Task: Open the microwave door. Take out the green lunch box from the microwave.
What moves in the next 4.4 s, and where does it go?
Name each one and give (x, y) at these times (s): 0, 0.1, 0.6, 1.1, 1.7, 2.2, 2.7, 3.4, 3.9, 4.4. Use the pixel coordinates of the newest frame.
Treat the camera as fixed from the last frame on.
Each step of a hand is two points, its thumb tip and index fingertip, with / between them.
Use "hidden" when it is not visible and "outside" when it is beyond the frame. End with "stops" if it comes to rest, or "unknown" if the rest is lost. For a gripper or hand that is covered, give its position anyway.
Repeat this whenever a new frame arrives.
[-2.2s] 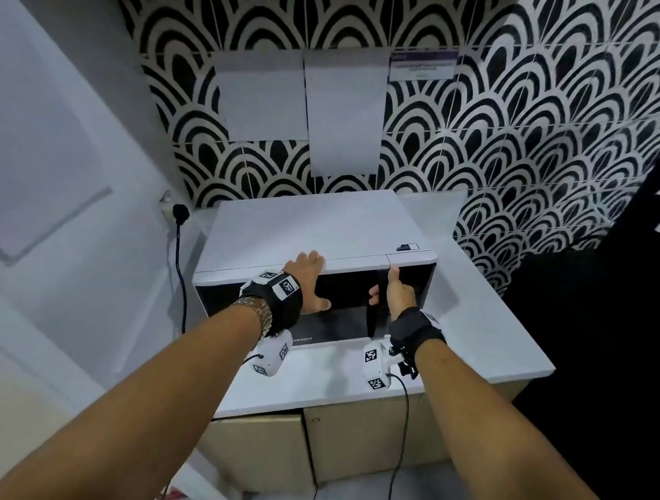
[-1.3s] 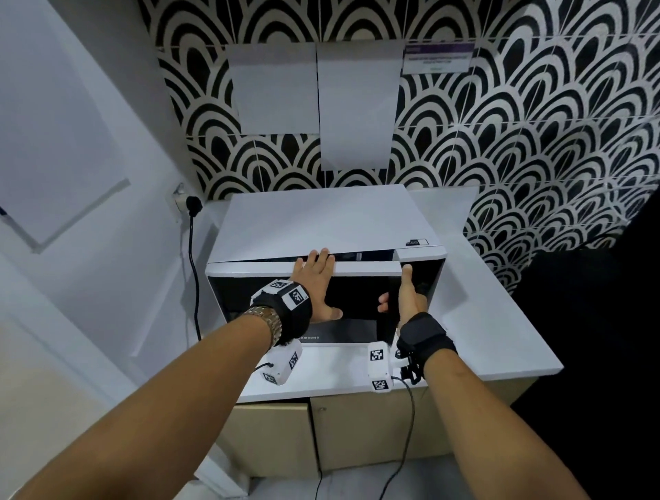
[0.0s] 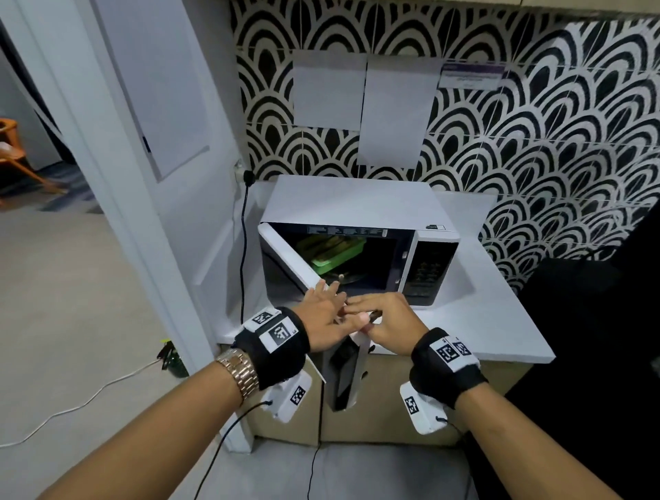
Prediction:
microwave door, black glass with white trim: (309, 304) (302, 303) (266, 309) (239, 316) stops
green lunch box with yellow lid: (331, 252) (331, 252) (331, 252) (331, 252) (331, 252) (331, 252) (327, 255) (338, 265) (387, 317) (464, 330)
left hand: (363, 317)/(346, 298) (359, 318)/(341, 307) (339, 329)/(301, 302) (353, 274)/(340, 254) (335, 261)/(315, 251) (317, 252)/(312, 261) (313, 262)/(310, 264) (325, 279)/(291, 266) (377, 329)/(335, 317) (459, 343)/(410, 319)
right hand: (355, 321)/(342, 309) (349, 323)/(336, 312) (331, 331)/(310, 323) (341, 308)/(339, 307) (355, 274)/(355, 266) (350, 250)/(354, 259) (358, 258)/(356, 244) (349, 277)/(354, 261) (405, 333)/(403, 309) (479, 351)/(478, 326)

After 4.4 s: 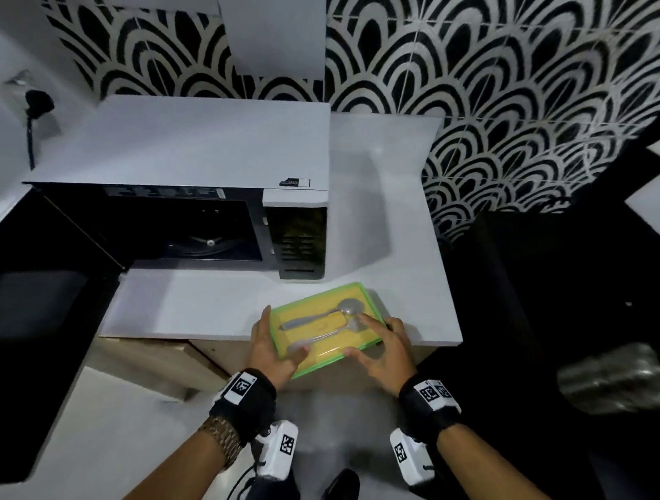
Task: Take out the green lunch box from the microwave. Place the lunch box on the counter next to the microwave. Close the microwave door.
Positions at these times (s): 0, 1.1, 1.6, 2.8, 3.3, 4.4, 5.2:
microwave door, black glass with white trim: (41, 320) (41, 320) (41, 320) (41, 320) (41, 320) outside (72, 300)
green lunch box with yellow lid: (326, 329) (389, 247) (386, 226) stops
left hand: (313, 348)/(269, 309) (390, 281)/(372, 244) (382, 258)/(375, 222) (379, 281)/(368, 245) (293, 295)/(289, 271) outside (66, 417)/(90, 368)
right hand: (345, 353)/(357, 316) (401, 267)/(417, 241) (397, 241)/(412, 216) (388, 267)/(399, 238) (303, 294)/(296, 278) outside (101, 316)/(55, 297)

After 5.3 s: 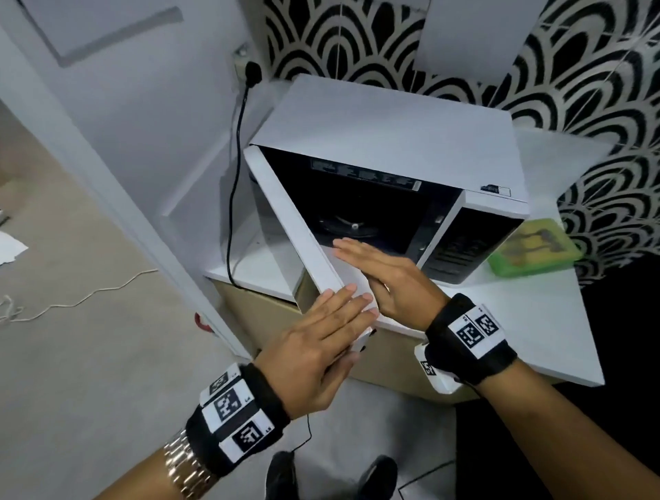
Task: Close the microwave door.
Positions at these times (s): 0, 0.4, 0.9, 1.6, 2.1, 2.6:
microwave door, black glass with white trim: (302, 253) (343, 235) (357, 218) (357, 214) stops
left hand: (354, 350)/(372, 309) (431, 294)/(436, 249) (449, 250)/(460, 197) (449, 241)/(457, 182) (448, 235)/(458, 178) (449, 248)/(458, 180)
right hand: (368, 272)/(338, 248) (460, 264)/(437, 235) (480, 233)/(474, 199) (491, 227)/(475, 194) (487, 230)/(470, 194) (467, 231)/(474, 190)

